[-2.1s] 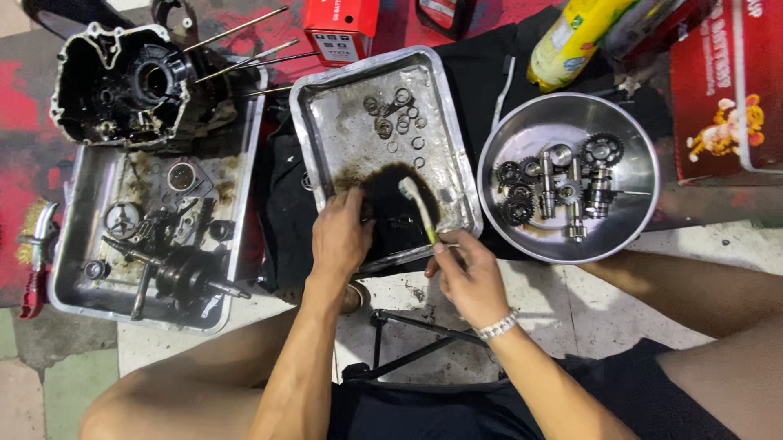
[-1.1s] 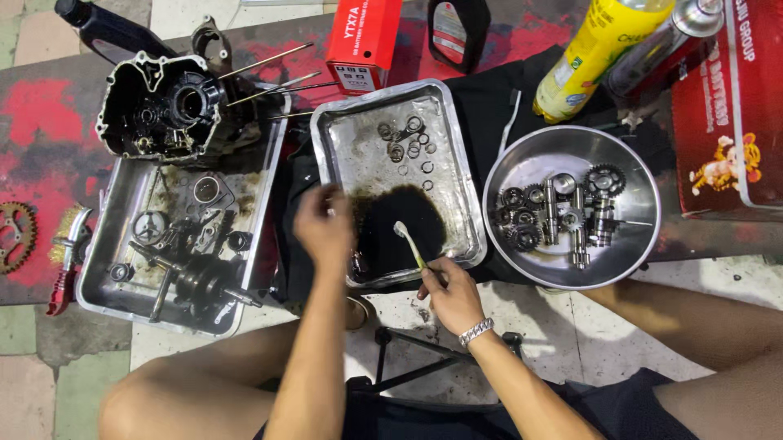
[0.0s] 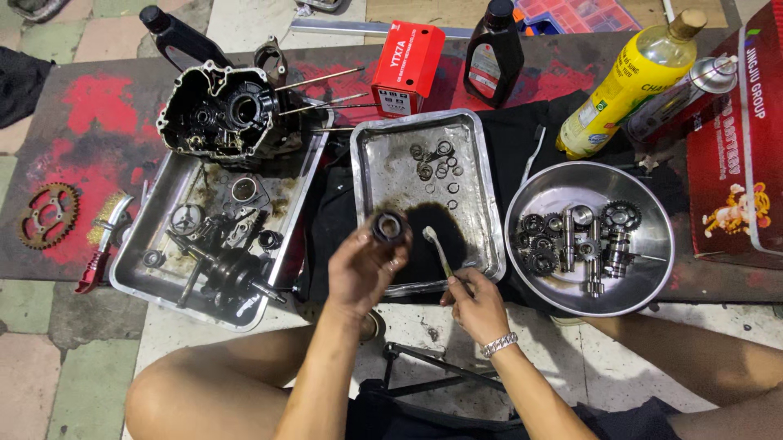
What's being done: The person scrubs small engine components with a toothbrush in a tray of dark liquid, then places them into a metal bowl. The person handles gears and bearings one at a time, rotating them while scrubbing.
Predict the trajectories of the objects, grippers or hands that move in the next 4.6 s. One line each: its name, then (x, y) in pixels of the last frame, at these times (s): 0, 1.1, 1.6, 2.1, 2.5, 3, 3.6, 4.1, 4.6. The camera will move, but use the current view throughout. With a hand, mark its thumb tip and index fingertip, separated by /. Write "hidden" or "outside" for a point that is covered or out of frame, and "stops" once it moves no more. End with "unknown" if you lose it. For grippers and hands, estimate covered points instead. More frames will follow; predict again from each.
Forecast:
green and white toothbrush: (442, 255) (443, 264) (454, 259) (461, 256) (453, 258) (445, 258) (451, 266) (446, 263) (447, 260)
small dark round bearing: (388, 226) (413, 245) (408, 240) (421, 242) stops
left hand: (366, 234)/(396, 218) (391, 248)/(422, 229) (414, 252)/(407, 226) (423, 254)/(416, 227) (427, 256)/(419, 230) (426, 253)/(421, 233) (427, 252)/(421, 236) (419, 256)/(422, 250) (421, 253)/(422, 250)
right hand: (449, 279)/(447, 282) (449, 281)/(449, 280) (462, 279)/(468, 271) (466, 274)/(474, 264) (460, 274)/(467, 266) (453, 279)/(454, 265) (458, 287)/(457, 273) (455, 286)/(454, 271) (457, 281)/(456, 265)

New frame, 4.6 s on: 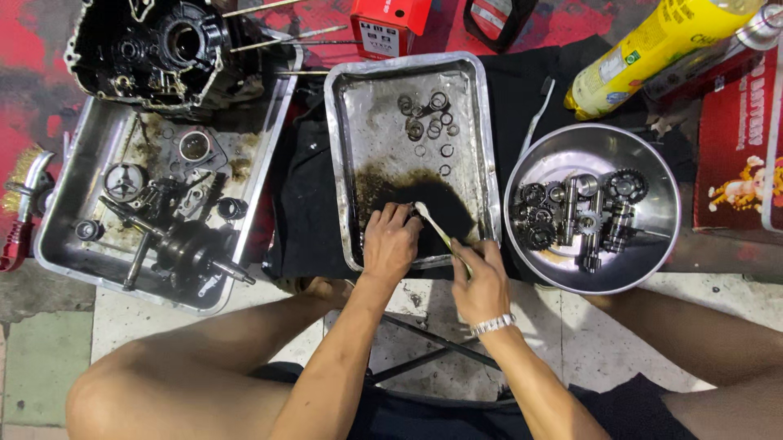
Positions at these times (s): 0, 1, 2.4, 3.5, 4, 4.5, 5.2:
green and white toothbrush: (444, 236) (445, 236) (467, 244) (445, 232) (454, 242) (452, 242) (466, 243)
right hand: (456, 260)/(455, 242) (456, 260)/(454, 242) (476, 267)/(478, 249) (460, 255)/(458, 239) (468, 264)/(464, 245) (467, 265)/(463, 248) (476, 267)/(480, 251)

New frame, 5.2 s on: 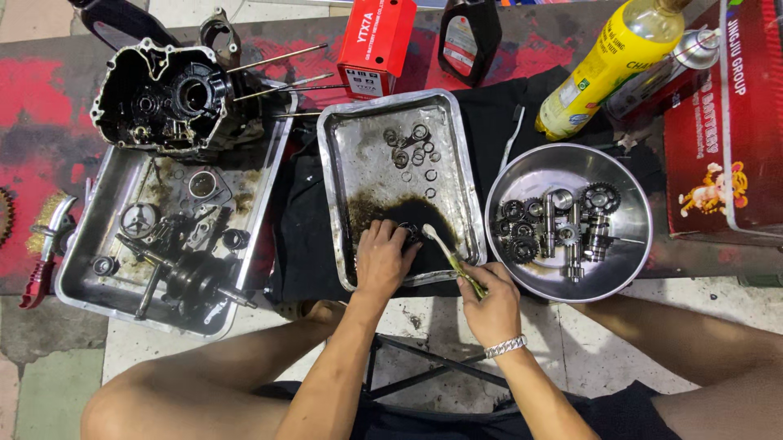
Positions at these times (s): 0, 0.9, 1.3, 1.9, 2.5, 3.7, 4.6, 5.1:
green and white toothbrush: (451, 258) (438, 255) (440, 258) (441, 256) (440, 255) (439, 247) (446, 258) (437, 246)
right hand: (462, 280)/(464, 265) (451, 276)/(449, 263) (452, 280)/(449, 264) (454, 273)/(451, 259) (454, 274)/(451, 259) (453, 270)/(451, 255) (456, 279)/(457, 264) (452, 268)/(449, 253)

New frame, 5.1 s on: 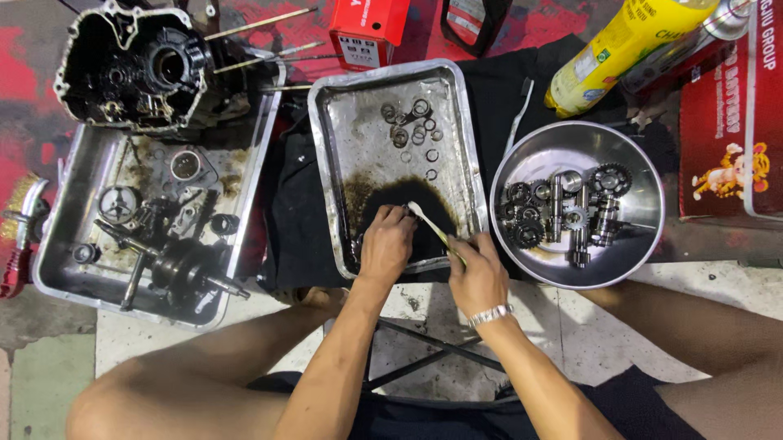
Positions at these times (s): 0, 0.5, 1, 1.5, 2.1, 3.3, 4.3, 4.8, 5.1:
green and white toothbrush: (438, 232) (446, 244) (437, 229) (445, 234) (441, 229) (448, 243) (443, 235) (465, 239) (458, 238)
left hand: (412, 226)/(412, 222) (411, 227)/(413, 220) (412, 228)/(412, 222) (410, 225)/(412, 219) (411, 226)/(412, 221) (413, 229)/(415, 223) (412, 227)/(413, 220) (390, 216)/(391, 206) (405, 229)/(411, 214)
right hand: (454, 255)/(451, 240) (457, 262)/(457, 248) (452, 249)/(448, 234) (460, 255)/(456, 238) (457, 252)/(453, 235) (463, 264)/(459, 249) (455, 263)/(454, 247) (472, 259)/(476, 245) (466, 259)/(470, 244)

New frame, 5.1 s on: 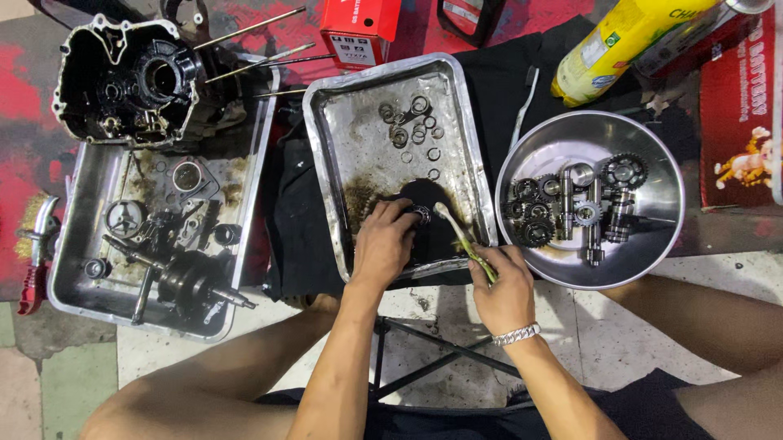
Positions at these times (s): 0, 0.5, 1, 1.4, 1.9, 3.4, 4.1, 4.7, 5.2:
green and white toothbrush: (464, 241) (459, 243) (438, 236) (429, 228) (445, 238) (458, 245) (435, 241) (439, 250) (441, 247)
small dark round bearing: (421, 215) (408, 214) (410, 218) (407, 218) (410, 215) (408, 223) stops
left hand: (409, 233)/(414, 218) (409, 233)/(407, 215) (415, 232)/(413, 225) (413, 229)/(413, 222) (414, 229)/(413, 223) (401, 233)/(394, 223) (411, 237)/(411, 231) stops
right hand: (473, 262)/(477, 247) (468, 265)/(471, 249) (456, 261)/(450, 242) (447, 257)/(441, 238) (463, 265)/(456, 247) (470, 269)/(470, 251) (454, 271)/(448, 252) (458, 278)/(452, 259) (459, 276)/(455, 260)

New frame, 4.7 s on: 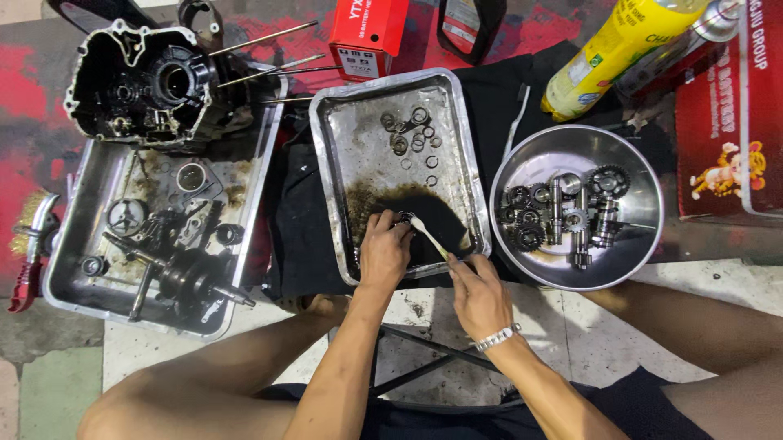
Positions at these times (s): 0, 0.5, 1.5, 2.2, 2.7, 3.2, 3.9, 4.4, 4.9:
green and white toothbrush: (437, 246) (439, 243) (435, 239) (438, 243) (450, 255) (447, 259) (451, 251) (447, 245) (465, 255)
small dark round bearing: (405, 220) (406, 218) (403, 215) (408, 224) (418, 231) (416, 231) (417, 227) (415, 225) (419, 230)
left hand: (409, 233)/(409, 227) (408, 233)/(410, 225) (409, 232)/(410, 223) (412, 234)/(414, 227) (424, 239)/(422, 229) (421, 243)/(418, 240) (422, 241)/(419, 233) stops
right hand: (454, 272)/(449, 254) (455, 271)/(451, 256) (452, 264)/(446, 251) (452, 266)/(449, 254) (465, 281)/(464, 263) (467, 287)/(462, 272) (471, 280)/(465, 262) (466, 270)/(461, 255) (478, 280)/(477, 264)

